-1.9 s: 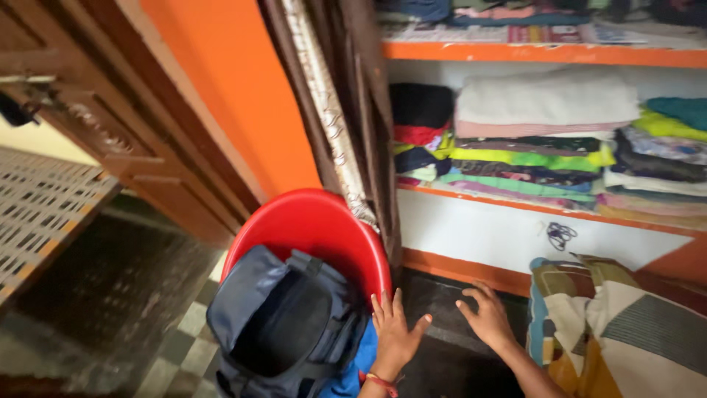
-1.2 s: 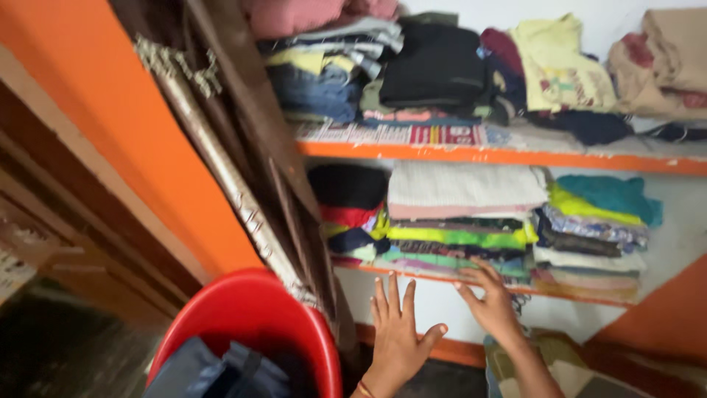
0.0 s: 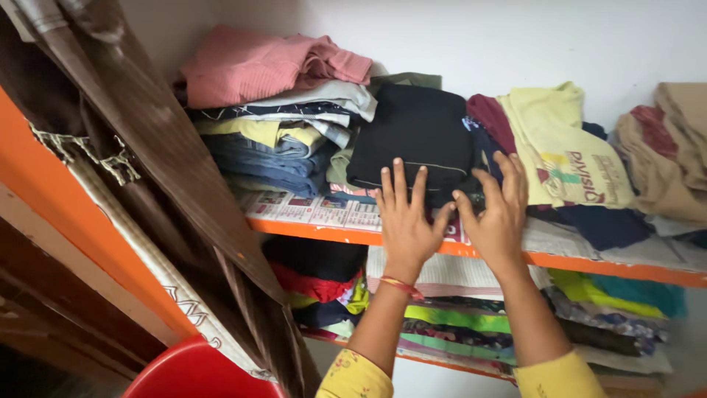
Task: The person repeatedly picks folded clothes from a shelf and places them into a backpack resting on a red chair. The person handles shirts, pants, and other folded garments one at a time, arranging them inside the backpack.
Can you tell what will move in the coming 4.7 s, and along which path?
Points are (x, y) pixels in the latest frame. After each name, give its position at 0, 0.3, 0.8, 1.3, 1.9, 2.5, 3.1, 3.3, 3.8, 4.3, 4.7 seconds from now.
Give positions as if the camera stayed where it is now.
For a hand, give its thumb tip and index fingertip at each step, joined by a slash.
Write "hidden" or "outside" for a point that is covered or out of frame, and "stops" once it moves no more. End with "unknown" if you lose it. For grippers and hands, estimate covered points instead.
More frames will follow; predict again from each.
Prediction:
pink ribbed top: (265, 66) (265, 66) (265, 66) (265, 66) (265, 66) (265, 66) (261, 67) (259, 65) (274, 72) (284, 58) (273, 58)
brown striped curtain: (155, 188) (155, 188) (155, 188) (174, 210) (143, 168) (110, 161) (114, 182) (114, 183) (98, 159) stops
left hand: (453, 207)/(421, 167) (451, 204)/(418, 167) (448, 205)/(421, 168) (227, 136)/(183, 110) (82, 78)/(87, 28) (2, 55)/outside (117, 179)/(82, 150) (148, 173)/(103, 155) (271, 169)/(245, 136) (292, 154)/(263, 128) (291, 153)/(261, 125)
right hand: (457, 192)/(475, 172) (456, 192)/(471, 175) (459, 186)/(469, 170) (278, 210)/(279, 178) (134, 108)/(119, 43) (113, 150)/(95, 95) (255, 120)/(250, 78) (250, 123)/(249, 78) (273, 83)/(281, 59) (292, 54)/(307, 49) (255, 122)/(259, 59)

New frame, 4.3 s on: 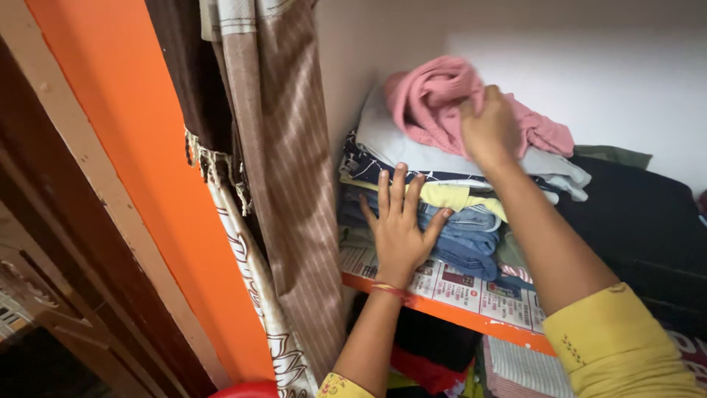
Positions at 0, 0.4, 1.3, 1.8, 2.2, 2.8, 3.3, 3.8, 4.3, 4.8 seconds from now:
pink ribbed top: (458, 105) (464, 106) (458, 96) (458, 104) (539, 101) outside outside outside outside outside
left hand: (448, 211)/(420, 176) (446, 208)/(419, 172) (443, 208)/(417, 172) (443, 210)/(416, 173) (432, 216)/(405, 178) (427, 396)/(417, 351) outside outside outside outside
right hand: (464, 102)/(478, 98) (414, 168)/(431, 103) (452, 101)/(461, 88) (433, 122)/(446, 103) (542, 95)/(532, 88) outside outside outside outside outside

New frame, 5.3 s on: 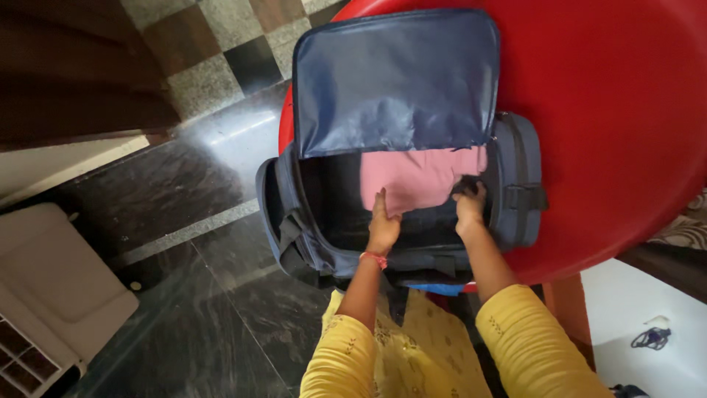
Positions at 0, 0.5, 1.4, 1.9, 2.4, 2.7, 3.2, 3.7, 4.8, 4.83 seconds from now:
pink ribbed top: (418, 177) (381, 204) stops
left hand: (398, 213)/(382, 185) (413, 222)/(407, 200) unknown
right hand: (456, 192)/(476, 176) (434, 202)/(433, 188) unknown

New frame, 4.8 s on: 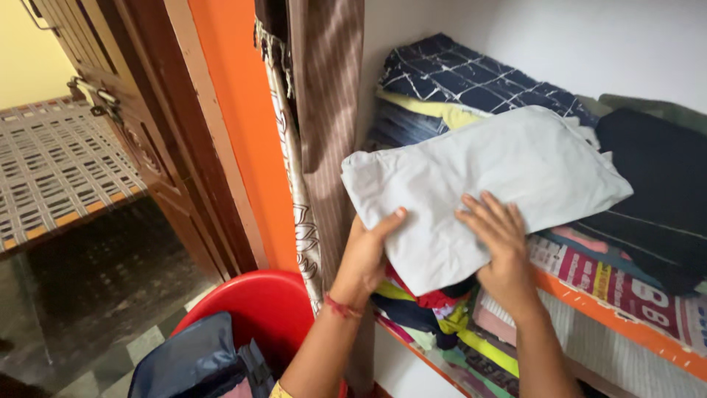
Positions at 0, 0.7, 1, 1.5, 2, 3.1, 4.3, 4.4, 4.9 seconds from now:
light grey folded pants: (477, 186) (356, 353) outside outside (260, 390) (275, 377) outside stops
navy shirt with white grid pattern: (477, 80) (477, 80) (477, 80) (477, 80) (477, 80) (477, 80) (477, 80) (477, 80) (476, 96)
left hand: (399, 209)/(398, 191) (279, 352)/(290, 341) outside outside outside outside/(284, 396) (429, 289)/(432, 258) (453, 258)/(453, 227) (506, 185)/(478, 137)
right hand: (481, 253)/(460, 213) (456, 326)/(419, 310) (389, 354)/(356, 352) outside (287, 388)/(290, 377) (304, 395)/(302, 376) (455, 253)/(452, 236) (486, 203)/(486, 189) (476, 127)/(490, 103)

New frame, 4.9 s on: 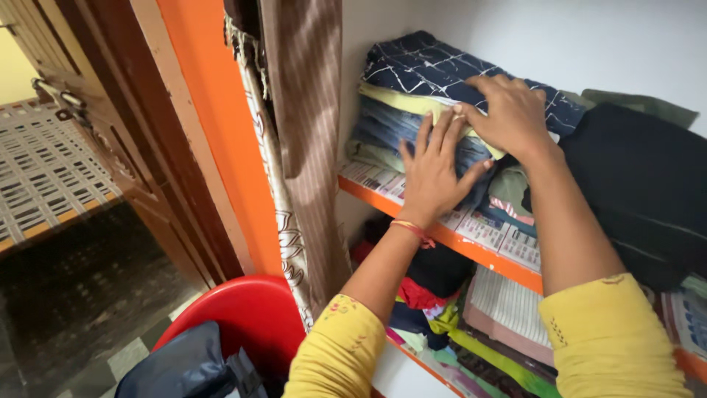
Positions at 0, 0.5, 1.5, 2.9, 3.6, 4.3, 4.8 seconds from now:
navy shirt with white grid pattern: (458, 75) (470, 72) (479, 67) (333, 320) outside (231, 396) (236, 395)
left hand: (490, 164)/(461, 116) (490, 157)/(463, 119) (478, 150)/(462, 123) (254, 323)/(264, 302) outside outside outside/(243, 397)
right hand: (460, 107)/(473, 83) (458, 76)/(470, 83) (469, 73)/(484, 63) (458, 318)/(411, 287) outside (275, 396)/(282, 376) outside/(266, 382)

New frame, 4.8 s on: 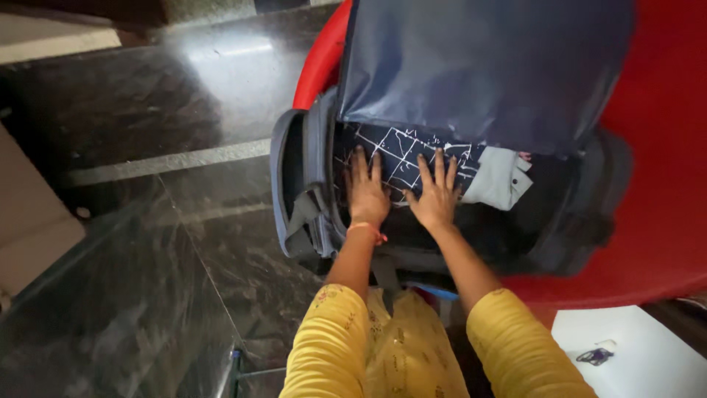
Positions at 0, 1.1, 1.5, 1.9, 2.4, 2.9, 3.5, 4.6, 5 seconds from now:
navy shirt with white grid pattern: (407, 164) (353, 260) stops
left hand: (389, 188)/(374, 150) (419, 211)/(409, 189) (591, 367)/(589, 312) unknown
right hand: (406, 193)/(419, 154) (421, 206)/(425, 189) (610, 342)/(597, 310) unknown

